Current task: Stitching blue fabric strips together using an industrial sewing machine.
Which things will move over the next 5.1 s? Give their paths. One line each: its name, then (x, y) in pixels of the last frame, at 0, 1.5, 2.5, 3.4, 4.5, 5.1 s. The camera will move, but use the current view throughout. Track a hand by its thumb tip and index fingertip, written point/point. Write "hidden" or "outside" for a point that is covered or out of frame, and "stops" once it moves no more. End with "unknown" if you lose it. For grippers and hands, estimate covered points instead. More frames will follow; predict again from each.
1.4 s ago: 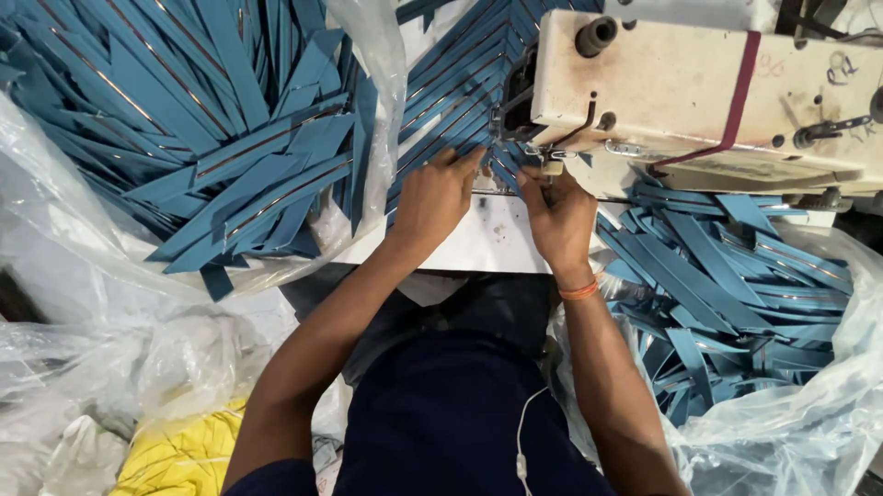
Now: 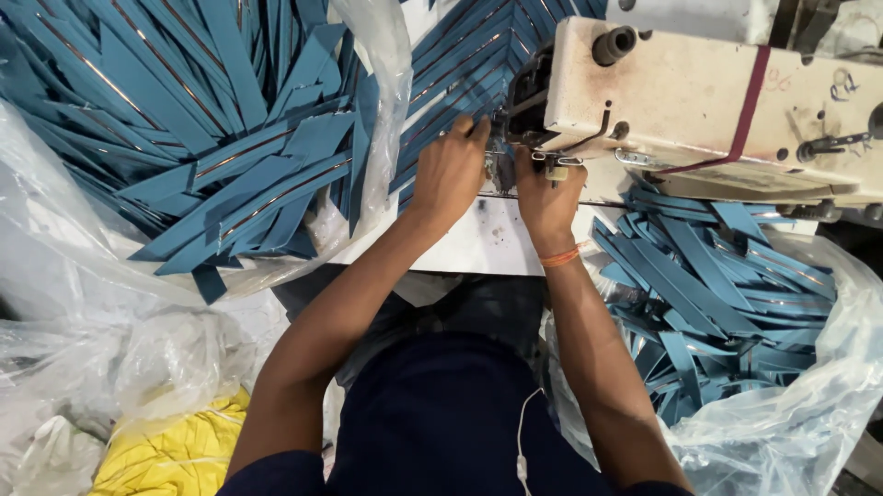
long blue strip with metallic stripe: hidden hidden (409, 176) (415, 153) (427, 167) hidden
short blue fabric strip: hidden (514, 171) (511, 159) hidden (540, 191) hidden
long blue strip with metallic stripe: hidden hidden hidden hidden (222, 144) (402, 194)
left hand: (468, 153)/(481, 117) (450, 168)/(444, 149) (478, 153)/(466, 147) (480, 133)/(473, 127) (247, 159)/(236, 145) (471, 165)/(476, 146)
right hand: (518, 147)/(520, 144) (521, 185)/(526, 164) (520, 166)/(527, 162) (518, 149)/(522, 144) (595, 226)/(609, 197) (514, 166)/(521, 166)

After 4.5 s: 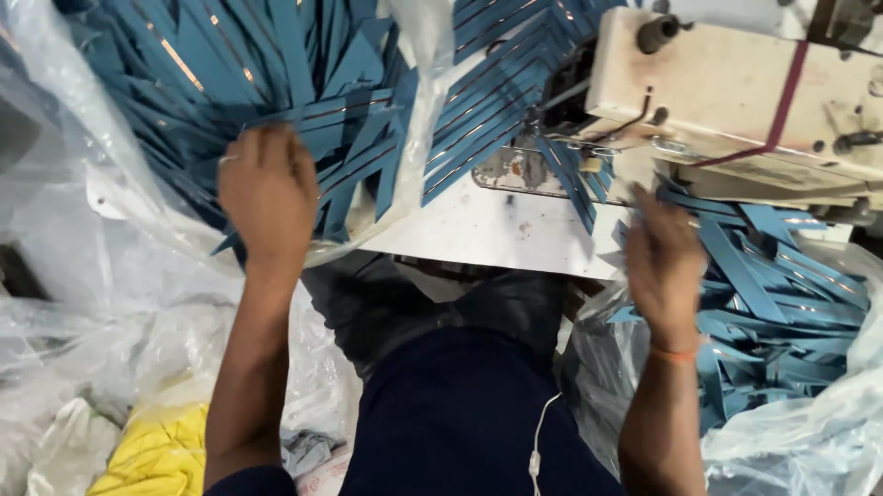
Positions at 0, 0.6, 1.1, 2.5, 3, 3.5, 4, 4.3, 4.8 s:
long blue strip with metallic stripe: (276, 127) (438, 185) (444, 170) (465, 159) hidden hidden hidden hidden hidden
short blue fabric strip: hidden (539, 165) (537, 155) (575, 189) hidden hidden hidden hidden hidden
long blue strip with metallic stripe: hidden (331, 186) (331, 186) (360, 148) (430, 190) (442, 185) (440, 179) (442, 169) (465, 159)
short blue fabric strip: hidden hidden hidden (665, 223) (543, 170) (544, 164) (542, 155) (550, 163) (563, 177)
long blue strip with metallic stripe: hidden hidden hidden hidden (351, 169) (351, 169) (351, 169) (351, 169) (359, 122)
left hand: (296, 143)/(288, 129) (506, 160)/(511, 141) (509, 147)/(510, 138) (372, 153)/(362, 147) (481, 176)/(504, 137) (491, 172)/(506, 129) (493, 160)/(505, 116) (492, 148)/(508, 106) (360, 145)/(340, 112)
right hand: (629, 222)/(644, 194) (548, 162)/(554, 162) (544, 151)/(549, 139) (663, 248)/(678, 242) (549, 175)/(560, 170) (549, 164)/(558, 162) (547, 152)/(554, 146) (550, 146)/(559, 145) (696, 249)/(715, 233)

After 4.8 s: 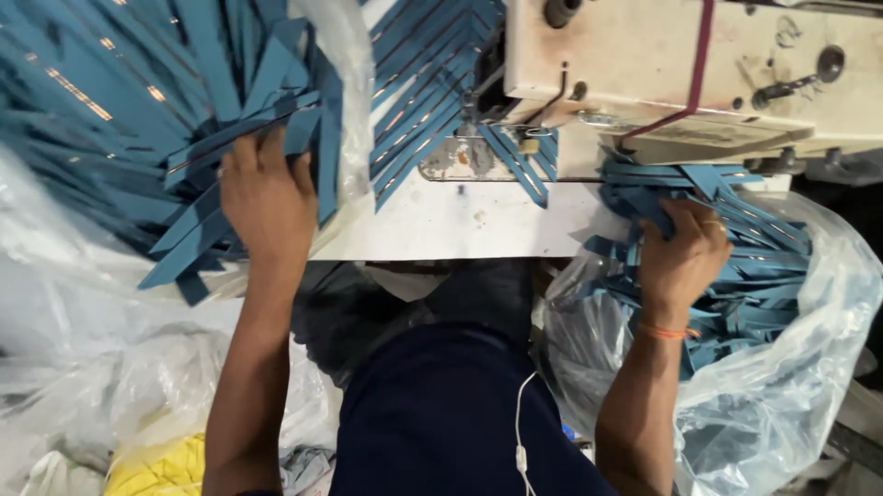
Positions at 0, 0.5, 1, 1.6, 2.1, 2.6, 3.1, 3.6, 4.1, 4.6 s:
long blue strip with metallic stripe: (299, 135) (389, 177) (394, 179) (391, 173) (391, 145) (419, 160) hidden hidden hidden hidden
short blue fabric strip: (651, 214) (496, 161) (492, 157) (491, 147) (511, 159) (530, 171) hidden hidden hidden hidden
long blue strip with metallic stripe: hidden (231, 197) (231, 197) (231, 197) (231, 197) (242, 180) (386, 193) (388, 196) (389, 185) (385, 176)
short blue fabric strip: hidden hidden hidden hidden hidden (682, 224) (507, 166) (503, 162) (500, 152) (499, 142)
left hand: (302, 160)/(274, 129) (442, 165)/(454, 137) (454, 158)/(457, 137) (445, 156)/(454, 121) (449, 156)/(452, 111) (277, 182)/(261, 169) (441, 174)/(451, 147) (440, 173)/(456, 133) (459, 159)/(463, 122) (454, 146)/(460, 108)
right hand: (654, 227)/(669, 209) (501, 171)/(504, 164) (500, 160)/(505, 154) (496, 145)/(503, 142) (506, 141)/(513, 143) (678, 240)/(687, 227) (521, 179)/(526, 166) (512, 172)/(519, 168) (509, 162)/(517, 153) (506, 146)/(516, 149)

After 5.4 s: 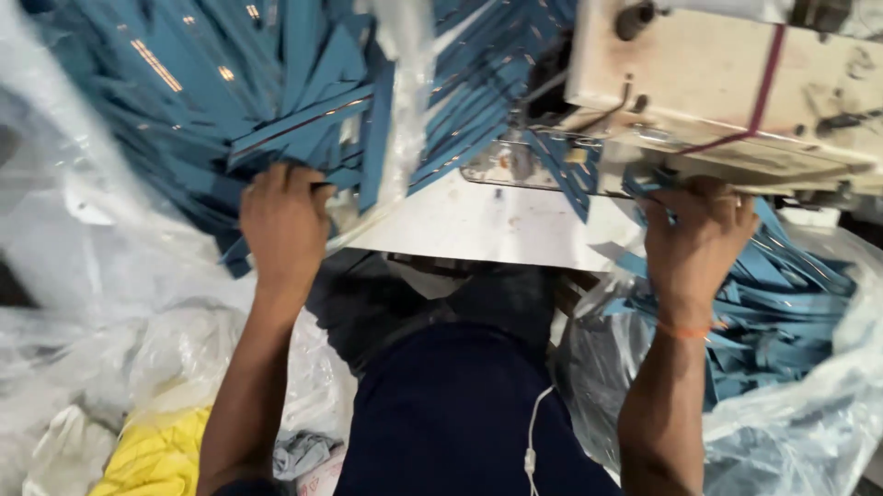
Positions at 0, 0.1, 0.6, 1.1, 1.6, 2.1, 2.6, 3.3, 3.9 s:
long blue strip with metallic stripe: (283, 193) (301, 194) (418, 182) (425, 182) (428, 175) (426, 168) (452, 151) hidden hidden
short blue fabric strip: (648, 193) (627, 194) (538, 153) (528, 153) (526, 145) (543, 158) (559, 170) hidden hidden
long blue strip with metallic stripe: hidden hidden hidden hidden hidden hidden hidden (261, 152) (415, 184)
short blue fabric strip: hidden hidden hidden hidden hidden hidden (682, 227) (573, 176) (527, 155)
clear plastic bag of blue strips: (221, 127) (221, 127) (221, 127) (221, 127) (221, 127) (221, 127) (241, 115) (212, 122) (212, 122)
left hand: (331, 189)/(315, 179) (336, 193)/(321, 184) (486, 166)/(490, 127) (478, 166)/(491, 127) (481, 160)/(492, 121) (480, 143)/(489, 106) (371, 124)/(366, 97) (301, 188)/(294, 166) (494, 152)/(499, 130)
right hand: (644, 203)/(656, 192) (619, 211)/(629, 202) (539, 164)/(550, 157) (532, 156)/(539, 152) (531, 142)/(538, 139) (528, 135)/(536, 129) (673, 224)/(697, 223) (589, 196)/(601, 181) (536, 157)/(541, 152)

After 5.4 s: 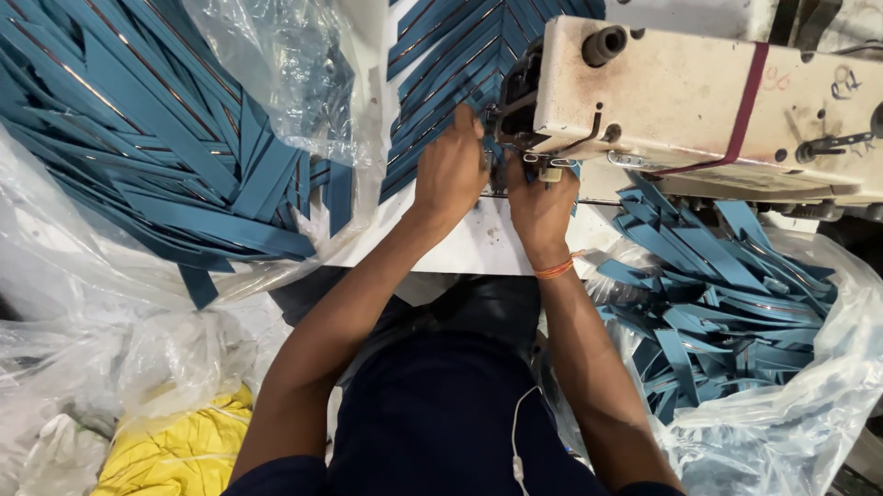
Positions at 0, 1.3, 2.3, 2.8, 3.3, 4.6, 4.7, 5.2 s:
short blue fabric strip: (505, 158) (530, 185) hidden hidden hidden hidden hidden hidden
long blue strip with metallic stripe: hidden (311, 144) (384, 210) (387, 196) (401, 201) (430, 162) (425, 174) (425, 174)
short blue fabric strip: hidden (625, 228) (502, 170) (507, 171) (505, 168) (535, 193) stops
left hand: (473, 142)/(471, 126) (320, 163)/(316, 127) (456, 176)/(454, 159) (448, 185)/(462, 151) (466, 180)/(470, 139) (439, 182)/(451, 147) (378, 194)/(385, 167) (307, 169)/(291, 164)
right hand: (511, 156)/(517, 154) (625, 248)/(641, 234) (507, 184)/(514, 175) (513, 178)/(517, 167) (510, 169)/(516, 166) (557, 184)/(571, 171) (609, 229)/(627, 215) (651, 239)/(648, 237)

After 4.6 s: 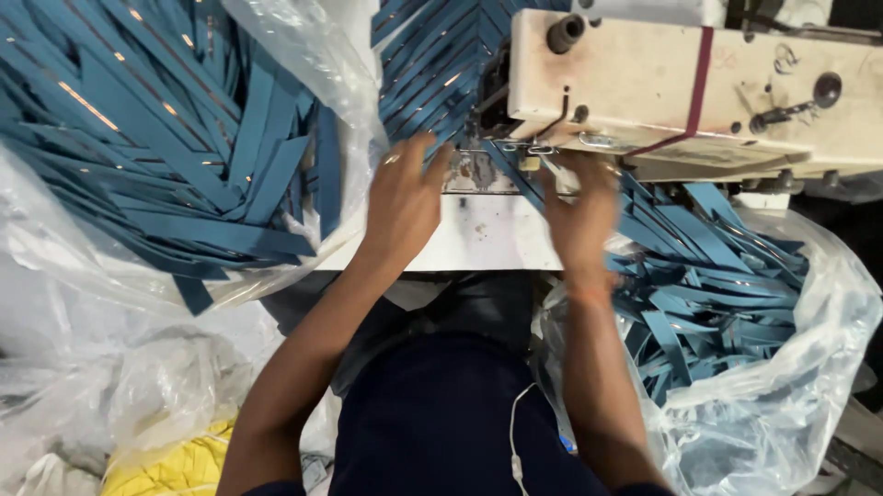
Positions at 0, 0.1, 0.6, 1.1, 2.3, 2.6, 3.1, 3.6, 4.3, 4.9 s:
long blue strip with metallic stripe: hidden hidden (277, 156) (373, 207) (392, 189) (394, 178) (413, 164) (413, 164) hidden hidden
short blue fabric strip: hidden hidden (629, 206) (496, 171) (491, 156) (503, 167) (524, 185) hidden hidden hidden
long blue strip with metallic stripe: hidden hidden hidden hidden hidden hidden hidden (263, 99) (385, 193) (389, 188)
short blue fabric strip: hidden hidden hidden hidden hidden hidden (612, 223) (529, 192) (485, 164) (482, 155)
left hand: (431, 176)/(441, 141) (373, 190)/(379, 162) (304, 169)/(288, 164) (456, 181)/(447, 151) (449, 165)/(452, 140) (456, 156)/(453, 131) (394, 194)/(392, 185) (272, 111)/(267, 104) (442, 176)/(452, 149) (445, 171)/(455, 136)
right hand: (543, 174)/(556, 160) (596, 214)/(612, 199) (635, 221)/(633, 219) (504, 179)/(504, 167) (495, 155)/(504, 156) (497, 151)/(503, 153) (595, 232)/(616, 210) (548, 204)/(550, 191) (487, 163)/(498, 161) (486, 151)/(492, 151)

